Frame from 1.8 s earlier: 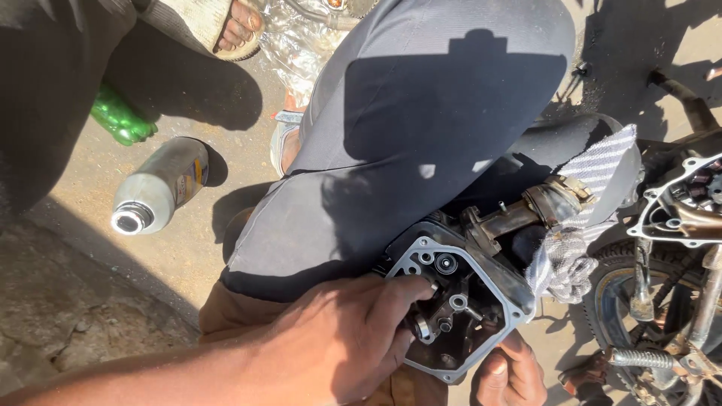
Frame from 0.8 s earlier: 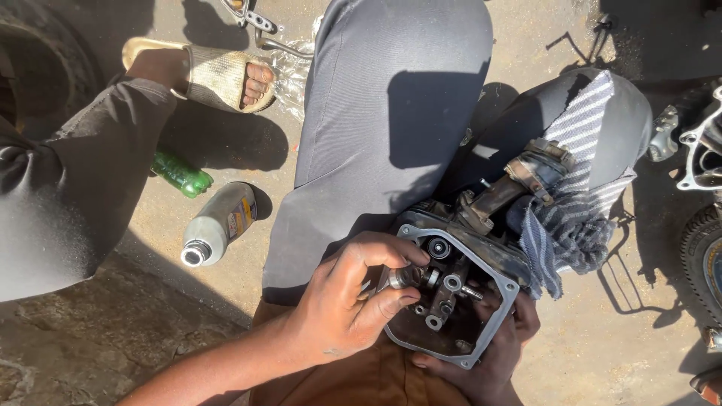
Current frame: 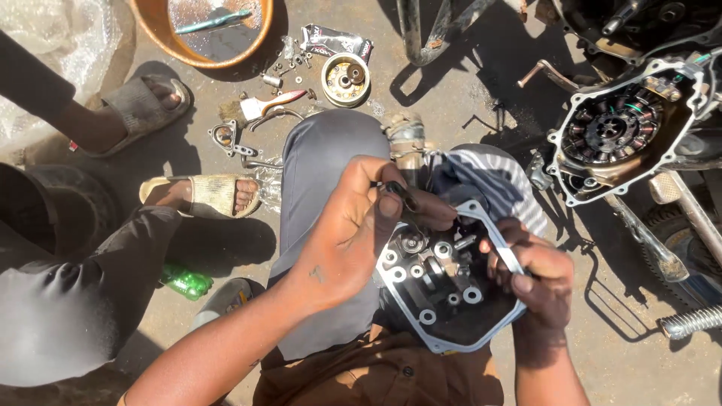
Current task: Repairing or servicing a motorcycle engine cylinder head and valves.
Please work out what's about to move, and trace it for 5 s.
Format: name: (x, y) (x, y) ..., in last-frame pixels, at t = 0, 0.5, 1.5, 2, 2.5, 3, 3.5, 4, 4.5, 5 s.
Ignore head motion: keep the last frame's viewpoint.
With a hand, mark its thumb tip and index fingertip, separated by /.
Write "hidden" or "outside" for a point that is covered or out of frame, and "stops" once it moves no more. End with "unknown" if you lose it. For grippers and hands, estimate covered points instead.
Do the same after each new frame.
finned metal cylinder head: (446, 271) (458, 260) (439, 294) (439, 294) (439, 294) (423, 322) (434, 262) (414, 251) (409, 251) (406, 247)
small metal rocker arm: (396, 194) (385, 292) hidden hidden hidden (507, 277) (566, 189) (450, 284) (443, 282) (445, 269)
grey and white striped rag: (496, 192) (496, 192) (496, 192) (423, 139) (410, 141) (247, 157) stops
left hand: (394, 200)/(403, 196) (401, 308)/(396, 283) (305, 131)/(305, 117) (395, 150)/(393, 120) (372, 164)/(376, 148) (371, 346)/(403, 290) (403, 299)/(409, 241) (424, 326)/(426, 289) (422, 309)/(420, 281) (422, 295)/(414, 280)
right hand: (512, 279)/(503, 280) (510, 212)/(494, 214) unknown

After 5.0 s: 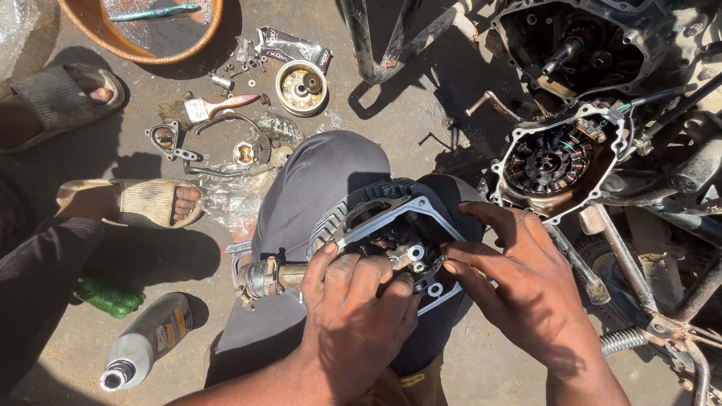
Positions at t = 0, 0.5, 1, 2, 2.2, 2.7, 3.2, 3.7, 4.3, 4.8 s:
finned metal cylinder head: (389, 246) (390, 246) (393, 241) (395, 248) (394, 245) (403, 245) (399, 241) (456, 288) (446, 274) (438, 262)
small metal rocker arm: (432, 268) (427, 264) (429, 261) (446, 260) (440, 261) (420, 261) (412, 254) (445, 296) stops
left hand: (413, 296)/(407, 281) (410, 294)/(402, 269) (410, 284)/(398, 270) (423, 288)/(411, 267) (418, 294)/(411, 267) (268, 259)/(269, 242) (254, 242)/(255, 229) (217, 228)/(223, 220) (368, 297)/(395, 259) (378, 285)/(386, 242)
right hand: (450, 275)/(450, 248) (452, 264)/(449, 242) (454, 266)/(448, 239) (467, 258)/(471, 235) (465, 261)/(469, 235) (452, 252)/(454, 234) (440, 249)/(442, 224) (539, 294)/(537, 262) (470, 336)/(489, 295) (485, 342)/(500, 301)

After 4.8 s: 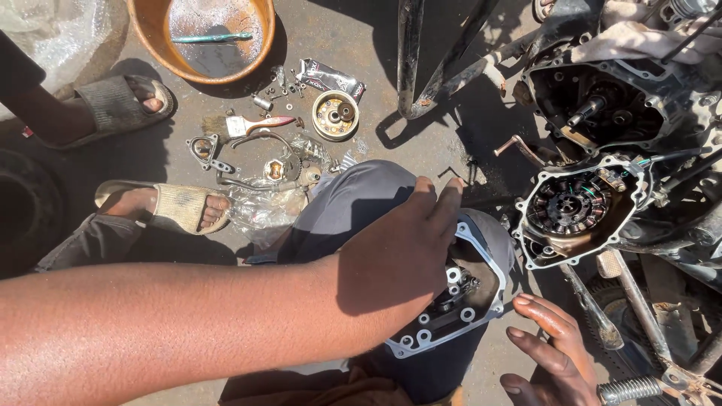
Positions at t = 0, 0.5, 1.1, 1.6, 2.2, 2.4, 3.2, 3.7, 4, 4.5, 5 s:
finned metal cylinder head: (449, 289) (449, 294) (440, 286) (432, 284) (426, 283) (408, 286) (432, 309) (418, 312) (420, 311) (414, 305) (415, 305)
left hand: (399, 300)/(410, 260) (407, 295)/(412, 260) (415, 306)/(413, 266) (417, 297)/(415, 278) (414, 283)/(442, 269) (396, 240)/(398, 231) (430, 265)/(439, 254) (431, 265)/(440, 253) (430, 265)/(444, 255) (430, 257)/(432, 250) (427, 257)/(430, 251)
right hand: (496, 371)/(513, 330) (488, 367)/(506, 328) (422, 317)/(431, 279) (415, 298)/(434, 276) (420, 293)/(439, 284) (420, 289)/(440, 280) (515, 343)/(530, 333) (487, 342)/(500, 334) (487, 335)/(502, 325) (450, 306)/(469, 273) (444, 306)/(465, 272)

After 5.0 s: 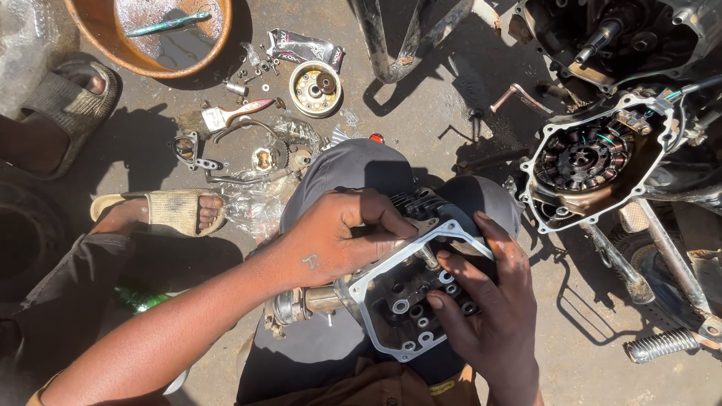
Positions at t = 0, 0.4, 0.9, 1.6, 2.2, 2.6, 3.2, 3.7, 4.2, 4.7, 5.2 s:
finned metal cylinder head: (415, 279) (416, 277) (422, 273) (425, 266) (422, 266) (423, 267) (423, 266) (424, 266) (417, 271) (413, 271) (410, 270)
small metal rocker arm: (450, 302) (448, 300) (452, 293) (459, 286) (457, 282) (459, 285) (457, 285) (450, 291) (447, 294) (444, 293) (443, 290)
steel rocker shaft pin: (429, 258) (425, 255) (428, 252) (433, 245) (431, 243) (432, 247) (431, 247) (434, 245) (428, 246) (422, 246) (417, 247)
left hand: (400, 246)/(405, 237) (393, 245)/(406, 237) (389, 241)/(406, 229) (388, 233)/(411, 223) (389, 227)/(411, 227) (390, 238)/(412, 230) (399, 239)/(414, 229) (396, 235)/(415, 223) (382, 237)/(408, 221) (380, 237)/(406, 222) (375, 232)/(401, 222)
right hand: (427, 292)/(444, 255) (440, 318)/(482, 261) (441, 305)/(495, 254) (442, 302)/(502, 255) (441, 302)/(501, 253) (441, 302)/(500, 256) (440, 305)/(498, 256) (474, 298)/(486, 257) (481, 288)/(467, 253) (480, 283)/(470, 259) (472, 274)/(466, 252)

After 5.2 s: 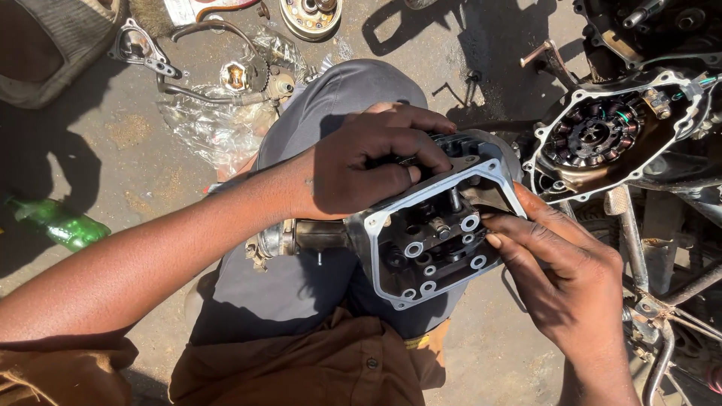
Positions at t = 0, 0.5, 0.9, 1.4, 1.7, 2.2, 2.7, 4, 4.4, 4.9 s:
finned metal cylinder head: (434, 226) (438, 219) (438, 222) (438, 218) (438, 217) (437, 221) (438, 221) (447, 239) stops
left hand: (410, 175)/(440, 170) (403, 175)/(434, 180) (406, 184)/(441, 173) (406, 181)/(436, 179) (408, 180)/(438, 176) (406, 181)/(438, 178) (413, 178)/(440, 187) (421, 213)/(428, 209) (410, 206)/(427, 200) (416, 203)/(420, 199)
right hand: (495, 241)/(494, 217) (496, 237)/(498, 216) (493, 235)/(495, 216) (493, 234)/(493, 215) (492, 233)/(493, 215) (491, 240)/(492, 215) (492, 243)/(492, 219) (448, 295)/(480, 250) (432, 271)/(472, 229) (430, 274)/(467, 234)

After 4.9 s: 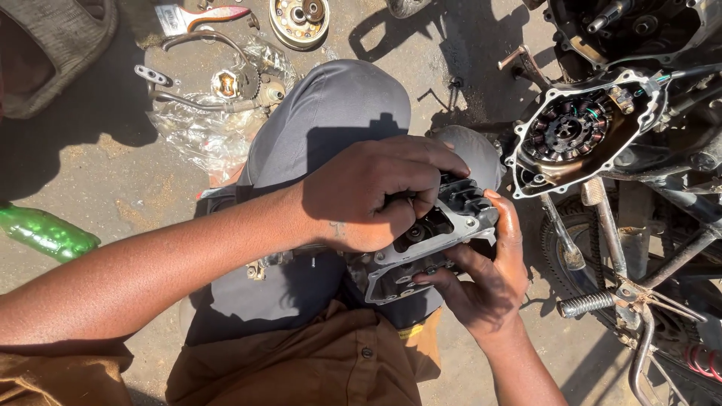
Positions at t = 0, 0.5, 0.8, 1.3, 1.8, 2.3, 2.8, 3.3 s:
finned metal cylinder head: (429, 239) (430, 238) (428, 234) (434, 232) (462, 260) (346, 290) (321, 296) (441, 319)
left hand: (398, 210)/(402, 205) (406, 208)/(407, 207) (407, 207)/(409, 206) (438, 208)/(427, 160) (450, 297)/(425, 208) (299, 330)/(278, 259) (237, 318)/(257, 276) outside
right hand: (413, 279)/(446, 239) (413, 275)/(451, 234) (420, 266)/(444, 236) (438, 288)/(512, 240) (547, 252)/(508, 207) (523, 276)/(504, 247) (460, 295)/(449, 292) (484, 238)/(468, 236)

